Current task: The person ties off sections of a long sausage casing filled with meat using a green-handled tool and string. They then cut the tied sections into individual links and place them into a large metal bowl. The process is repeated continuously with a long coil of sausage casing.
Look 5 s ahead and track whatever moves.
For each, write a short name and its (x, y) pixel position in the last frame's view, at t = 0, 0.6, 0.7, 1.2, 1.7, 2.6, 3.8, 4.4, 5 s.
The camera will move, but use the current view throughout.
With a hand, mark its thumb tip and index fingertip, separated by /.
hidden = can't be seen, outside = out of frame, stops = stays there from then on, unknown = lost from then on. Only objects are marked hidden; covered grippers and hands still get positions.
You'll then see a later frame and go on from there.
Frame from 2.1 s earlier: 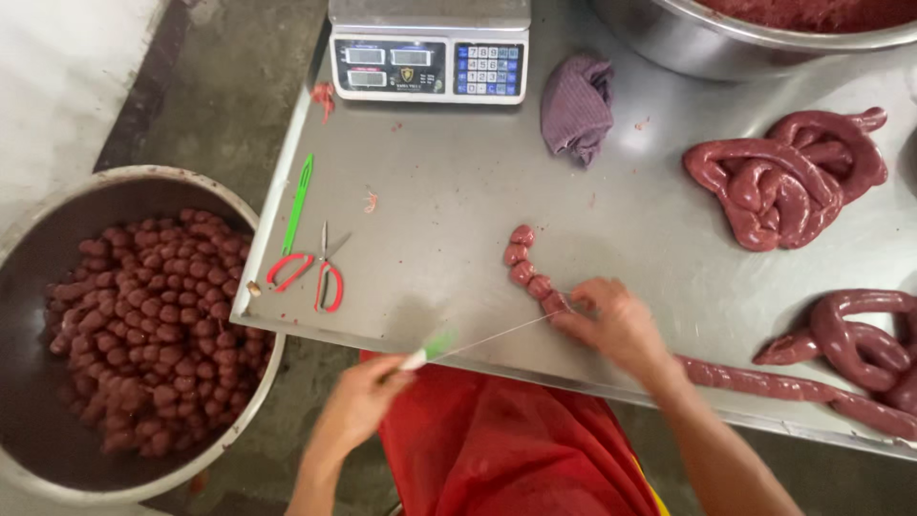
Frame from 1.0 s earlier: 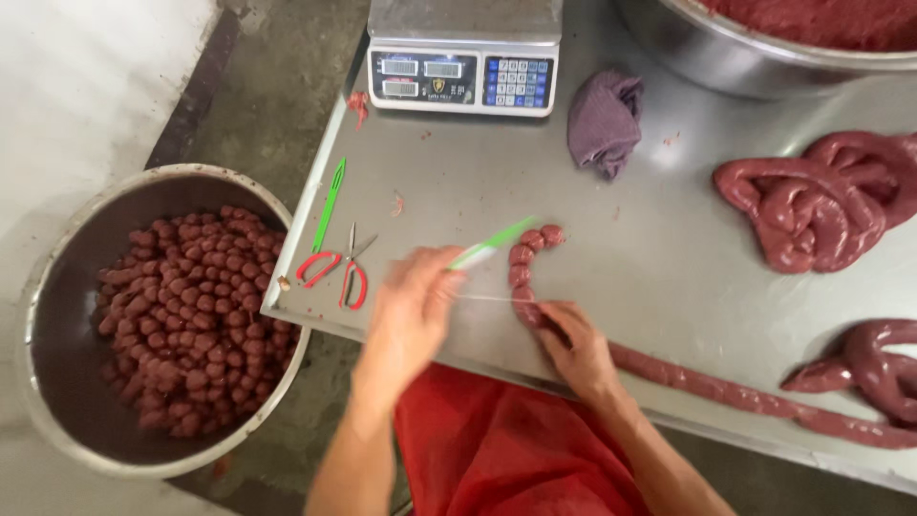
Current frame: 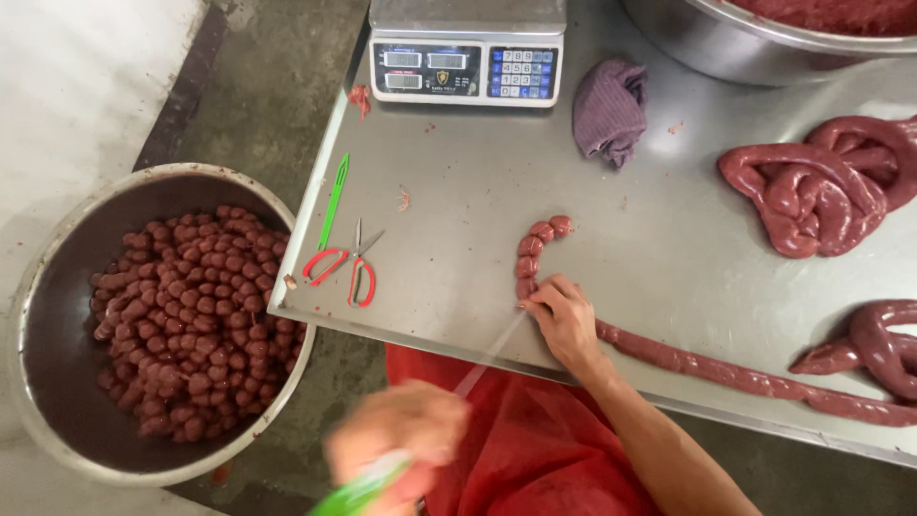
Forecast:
green netting needle wound with white string: (375, 477) (531, 313) (563, 288) (632, 266) (548, 293) (494, 407) (440, 411) (251, 334) (506, 332)
long partly tied sausage: (662, 355) (679, 361) (682, 367) (679, 366) (673, 360) (668, 358) (652, 383) (682, 387) (670, 402)
left hand: (399, 481)/(422, 456) (518, 331)/(525, 297) (551, 292)/(551, 260) (639, 268)/(628, 266) (531, 293)/(536, 280) (494, 433)/(529, 413) (446, 424)/(448, 409) (303, 339)/(320, 340) (490, 346)/(495, 330)
right hand: (522, 304)/(535, 302) (562, 310)/(567, 293) (559, 319)/(562, 304) (563, 348)/(568, 314) (566, 322)/(558, 305) (539, 323)/(561, 311) (537, 330)/(537, 326) (545, 338)/(548, 338) (554, 322)/(554, 317)

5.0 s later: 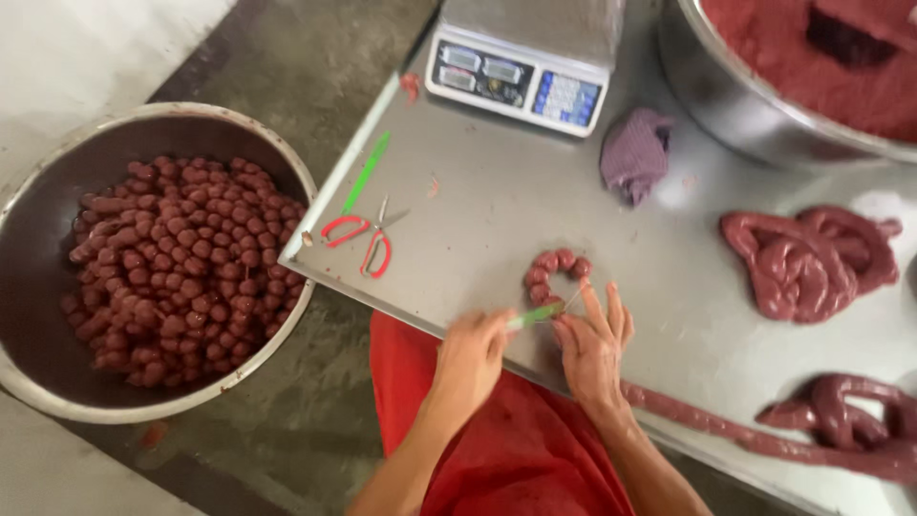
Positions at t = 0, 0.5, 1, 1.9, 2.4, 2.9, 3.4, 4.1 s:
green netting needle wound with white string: (519, 321) (610, 382) (459, 306) (355, 285) (536, 265) (531, 159) (417, 323) (558, 262)
long partly tied sausage: (662, 407) (691, 411) (677, 408) (680, 396) (653, 390) (618, 358) (618, 352) (596, 340)
left hand: (502, 332)/(508, 318) (608, 397)/(605, 381) (459, 320)/(469, 324) (412, 302)/(425, 307) (551, 278)/(529, 252) (524, 179)/(526, 168) (412, 334)/(414, 318) (556, 269)/(546, 259)
right hand: (565, 320)/(565, 315) (564, 322)/(551, 330) (556, 316)/(551, 317) (556, 323)/(556, 320) (634, 395)/(649, 393) (548, 322)/(566, 295) (558, 281)/(557, 280) (510, 326)/(518, 295)

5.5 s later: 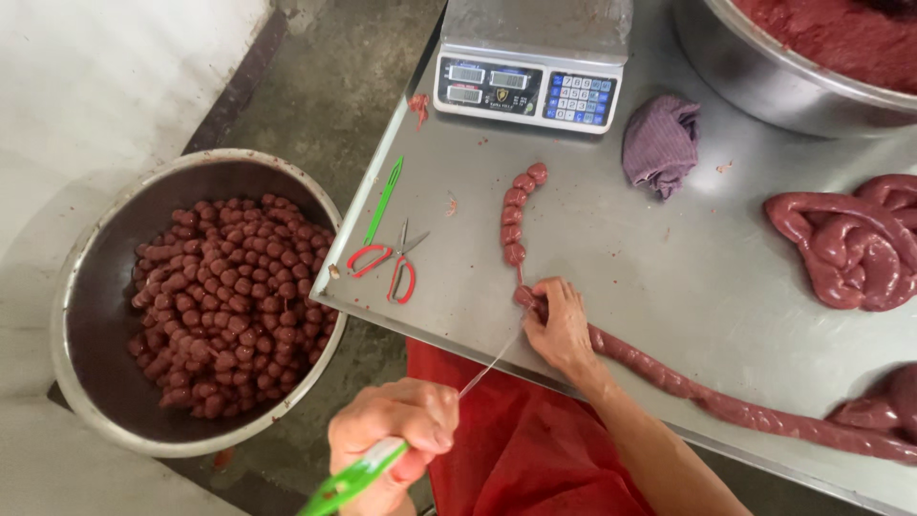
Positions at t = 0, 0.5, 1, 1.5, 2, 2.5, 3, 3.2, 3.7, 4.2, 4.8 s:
green netting needle wound with white string: (375, 463) (356, 324) (581, 297) (572, 304) (528, 291) (427, 435) (490, 337) (589, 311) (642, 289) (542, 302) (406, 422)
long partly tied sausage: (616, 350) (624, 360) (633, 370) (643, 375) (632, 372) (629, 360) (666, 380) (658, 379) (643, 371) (641, 376) (650, 374)
left hand: (411, 475)/(432, 457) (376, 340)/(384, 311) (565, 296)/(556, 276) (533, 323)/(542, 307) (533, 304)/(533, 295) (426, 450)/(434, 449) (468, 352)/(481, 323) (559, 319)/(562, 286) (599, 319)/(601, 303) (553, 319)/(548, 298) (445, 410)/(477, 398)
right hand: (529, 311)/(536, 294) (552, 295)/(554, 295) (552, 342)/(553, 318) (558, 349)/(558, 327) (538, 338)/(559, 321) (532, 329)/(544, 319) (579, 340)/(591, 321) (576, 338)/(583, 324) (562, 359)/(561, 341) (555, 348)/(572, 329) (557, 336)/(566, 334)

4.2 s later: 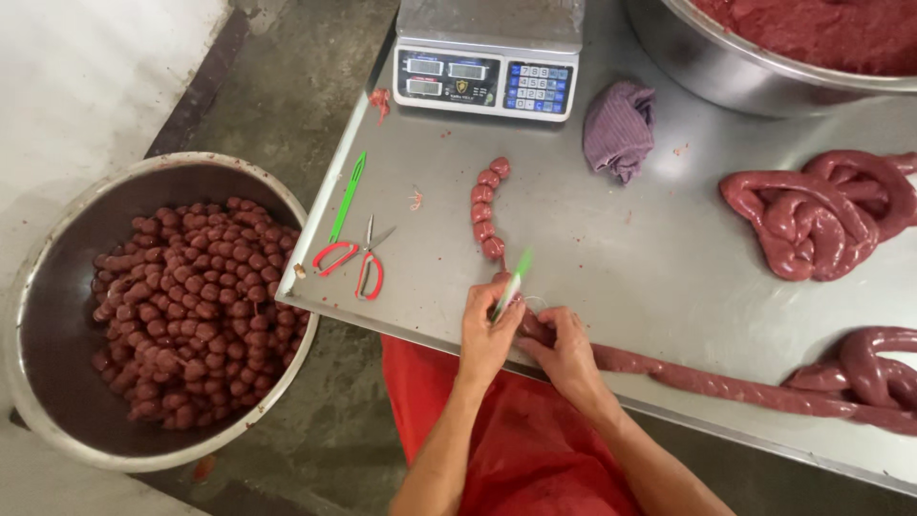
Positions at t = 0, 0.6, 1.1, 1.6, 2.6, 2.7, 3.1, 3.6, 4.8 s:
green netting needle wound with white string: (509, 292) (363, 420) (503, 348) (611, 274) (471, 405) (497, 362) (462, 336) (501, 340) (495, 254)
long partly tied sausage: (609, 358) (617, 356) (633, 356) (604, 354) (600, 353) (603, 354) (628, 373) (617, 362) (605, 348)
left hand: (520, 309)/(514, 288) (402, 405)/(435, 391) (488, 354)/(493, 326) (595, 292)/(589, 283) (494, 405)/(501, 396) (502, 378)/(508, 362) (450, 357)/(448, 338) (486, 349)/(486, 324) (497, 292)/(498, 267)
right hand: (525, 338)/(541, 317) (526, 325)/(534, 322) (558, 332)/(566, 310) (518, 345)/(517, 325) (514, 335)/(531, 326) (517, 333)/(528, 324) (535, 304)/(536, 304) (544, 323)/(551, 309) (525, 321)/(531, 300)

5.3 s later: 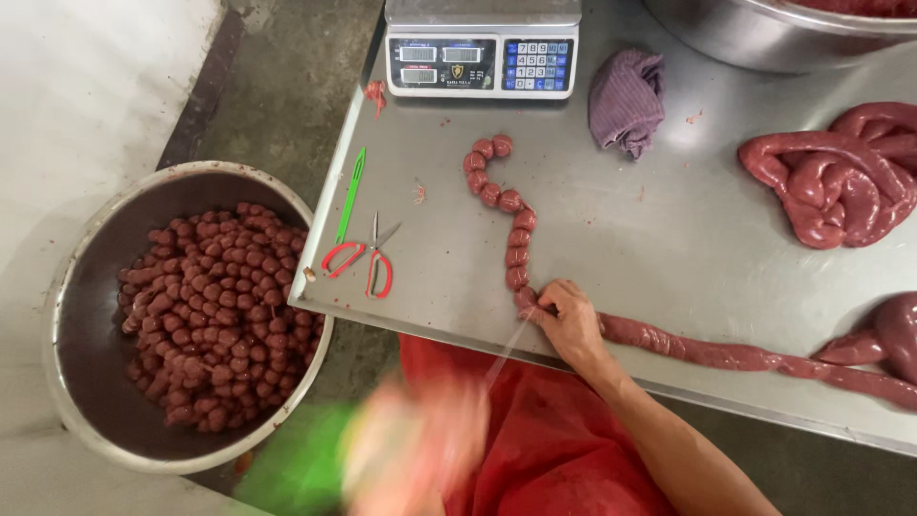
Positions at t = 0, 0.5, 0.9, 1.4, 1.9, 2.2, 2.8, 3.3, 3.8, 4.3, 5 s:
green netting needle wound with white string: (344, 451) (453, 372) (496, 341) (655, 270) (506, 324) (511, 328) (349, 515) (332, 376) (529, 306) (555, 338) (584, 392)
long partly tied sausage: (616, 328) (615, 342) (631, 336) (620, 342) (619, 341) (613, 347) (619, 348) (610, 354) (634, 360) stops
left hand: (437, 407)/(453, 393) (293, 445)/(303, 395) (485, 349)/(485, 328) (635, 285)/(629, 282) (484, 335)/(495, 310) (521, 329)/(521, 318) (388, 505)/(400, 498) (349, 393)/(350, 390) (527, 321)/(530, 299) (554, 352)/(547, 325) (580, 406)/(575, 396)
right hand: (523, 314)/(544, 308) (525, 307)/(533, 305) (549, 316)/(556, 297) (545, 349)/(538, 322) (544, 344)/(534, 322) (530, 337)/(544, 318) (538, 330)/(536, 331) (560, 309)/(556, 313) (564, 318)/(563, 306) (553, 349)/(545, 344) (535, 333)/(539, 332)

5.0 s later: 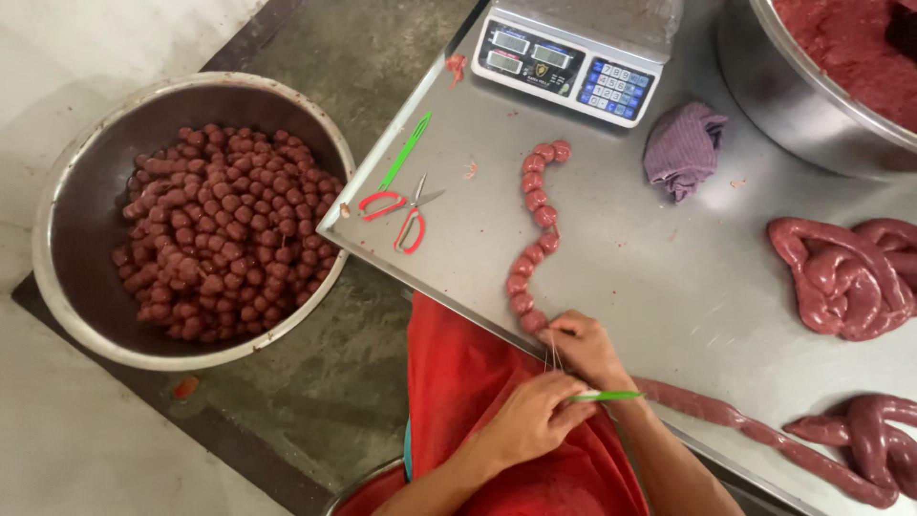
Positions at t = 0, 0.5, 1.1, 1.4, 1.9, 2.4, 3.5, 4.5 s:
green netting needle wound with white string: (587, 397) (213, 320) (522, 395) (584, 330) (587, 409) (549, 378) (454, 235) (454, 235)
long partly tied sausage: (638, 387) (642, 392) (636, 381) (628, 388) (641, 387) (655, 394) (633, 386) (669, 403)
red-handled scissors: (413, 204) (413, 204) (413, 204) (413, 204) (413, 204) (413, 204) (398, 212) (565, 360)
left hand: (585, 407)/(580, 397) (248, 339)/(290, 354) (508, 411)/(513, 401) (564, 336)/(580, 313) (578, 410)/(576, 395) (534, 388)/(535, 368) (428, 239)/(418, 219) (555, 389)/(572, 372)
right hand: (546, 334)/(549, 335) (559, 324)/(557, 327) (572, 321)/(572, 318) (565, 332)/(566, 322) (564, 334)/(557, 337) (598, 341)/(600, 321) (583, 317)/(575, 318) (587, 357)/(572, 331)

